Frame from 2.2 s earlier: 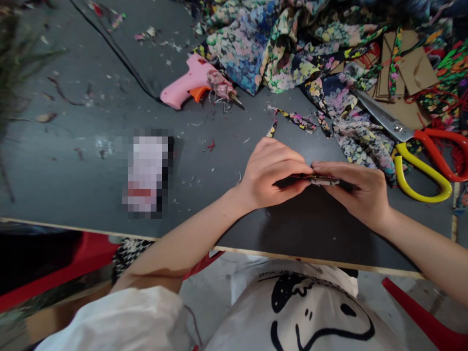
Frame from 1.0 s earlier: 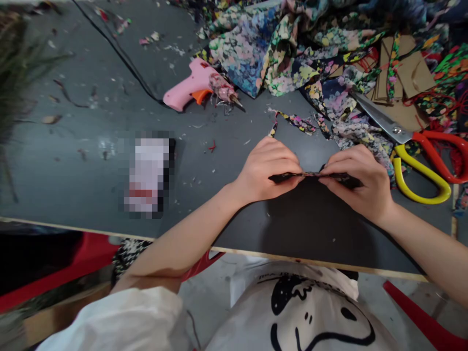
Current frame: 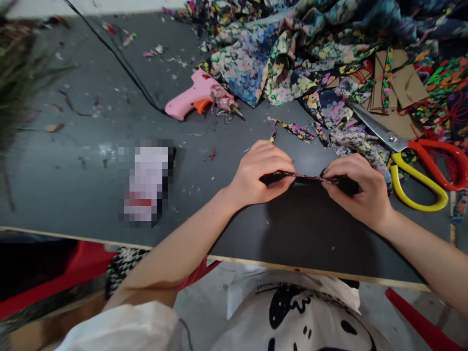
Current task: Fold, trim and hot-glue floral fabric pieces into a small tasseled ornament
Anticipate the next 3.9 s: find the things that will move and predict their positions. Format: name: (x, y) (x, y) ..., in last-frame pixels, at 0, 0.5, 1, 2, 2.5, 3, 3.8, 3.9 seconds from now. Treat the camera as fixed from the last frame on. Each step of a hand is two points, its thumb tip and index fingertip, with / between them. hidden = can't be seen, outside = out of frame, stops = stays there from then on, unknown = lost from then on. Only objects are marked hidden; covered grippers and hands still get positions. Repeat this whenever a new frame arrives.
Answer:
floral fabric-covered rectangular ornament: (308, 178) (308, 178) (308, 174) (308, 174) (308, 177) (308, 178) (307, 168) (307, 169)
left hand: (297, 177)/(294, 176) (296, 178)/(295, 178) (295, 173)/(290, 173) (294, 174)/(289, 175) (294, 178)/(292, 178) (296, 176)/(292, 177) (286, 158)/(280, 164) (286, 159)/(279, 165)
right hand: (326, 181)/(323, 181) (325, 182)/(324, 184) (329, 179)/(328, 179) (330, 178)/(330, 176) (325, 182)/(325, 181) (325, 181)/(324, 182) (333, 169)/(333, 169) (334, 167)/(334, 167)

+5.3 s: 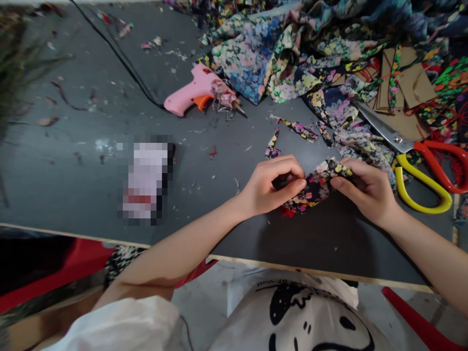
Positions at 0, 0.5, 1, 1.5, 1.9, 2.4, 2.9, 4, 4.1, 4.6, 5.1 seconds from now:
floral fabric-covered rectangular ornament: (313, 188) (311, 191) (320, 180) (328, 151) (323, 148) (326, 147) (327, 146) (321, 152) (322, 151) (319, 153) (327, 146)
left hand: (308, 181)/(298, 189) (312, 183)/(301, 188) (307, 187)/(310, 187) (313, 176)/(296, 184) (302, 172)/(295, 182) (300, 157)/(292, 175) (310, 177)/(299, 178) (304, 179)/(292, 185) (303, 178)/(294, 185) (307, 176)/(293, 185) (310, 181)/(296, 187)
right hand: (331, 179)/(337, 188) (330, 184)/(332, 194) (334, 179)/(336, 192) (330, 175)/(343, 184) (324, 180)/(334, 189) (328, 178)/(340, 188) (327, 178)/(333, 185) (323, 182)/(331, 191) (324, 181)/(332, 190) (322, 183)/(329, 192) (327, 179)/(336, 188)

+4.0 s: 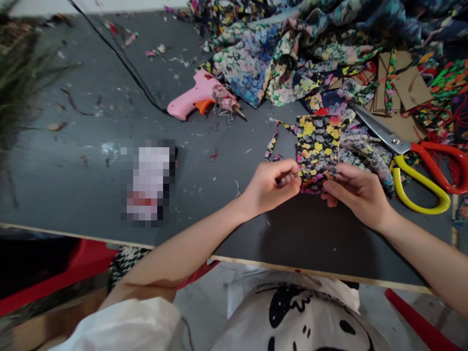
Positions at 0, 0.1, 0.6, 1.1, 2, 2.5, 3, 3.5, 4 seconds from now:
floral fabric-covered rectangular ornament: (319, 154) (319, 153) (317, 156) (325, 149) (327, 146) (330, 146) (326, 147) (326, 148) (322, 152)
left hand: (302, 180)/(291, 187) (302, 180)/(292, 186) (305, 177)/(291, 187) (308, 183)/(295, 189) (298, 179)/(298, 184) (296, 170)/(284, 191) (305, 182)/(295, 190) (304, 182)/(297, 187) (302, 185)/(294, 194)
right hand: (321, 183)/(329, 192) (322, 182)/(330, 192) (320, 184)/(327, 194) (324, 180)/(334, 189) (325, 178)/(341, 189) (330, 175)/(345, 186) (325, 179)/(338, 189) (325, 179)/(336, 190) (323, 182)/(330, 191)

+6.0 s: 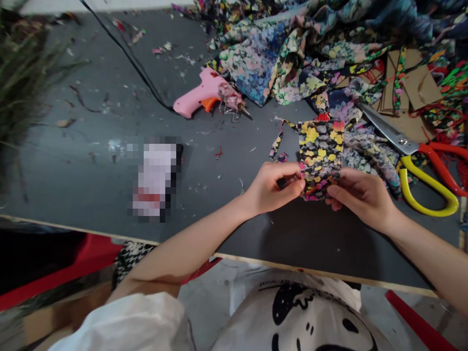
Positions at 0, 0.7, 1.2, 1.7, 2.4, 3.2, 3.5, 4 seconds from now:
floral fabric-covered rectangular ornament: (322, 160) (318, 164) (327, 174) (324, 178) (321, 182) (320, 184) (319, 185) (318, 188)
left hand: (307, 181)/(296, 191) (306, 177)/(292, 186) (311, 184)/(298, 193) (310, 182)/(297, 190) (311, 182)/(294, 188) (312, 180)/(295, 190) (312, 177)/(292, 183) (308, 175)/(292, 182)
right hand: (322, 191)/(333, 198) (320, 194)/(331, 200) (324, 191)/(327, 191) (321, 196)/(313, 184) (323, 194)/(311, 185) (322, 194)/(319, 196) (322, 194)/(324, 199) (323, 197)/(330, 203)

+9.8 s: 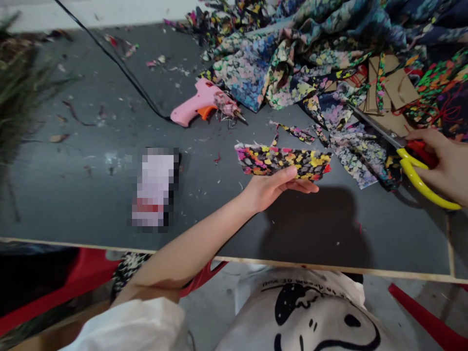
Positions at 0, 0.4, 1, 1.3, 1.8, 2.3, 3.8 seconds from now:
floral fabric-covered rectangular ornament: (284, 163) (283, 162) (287, 164) (288, 166) (290, 167) (291, 168) (304, 170)
scissors with yellow and red handles: (404, 148) (428, 180) (412, 192) (409, 193) (406, 193) (408, 194) (393, 196)
left hand: (299, 166)/(309, 180) (297, 165)/(310, 184) (302, 170)/(312, 183) (303, 174)/(312, 182) (306, 173)/(315, 183) (307, 176)/(314, 187) (294, 169)/(304, 170)
right hand: (403, 163)/(408, 137) (411, 199)/(411, 166) (400, 214)/(394, 179) (401, 218)/(393, 182) (397, 217)/(390, 182) (397, 216)/(388, 184) (385, 213)/(379, 192)

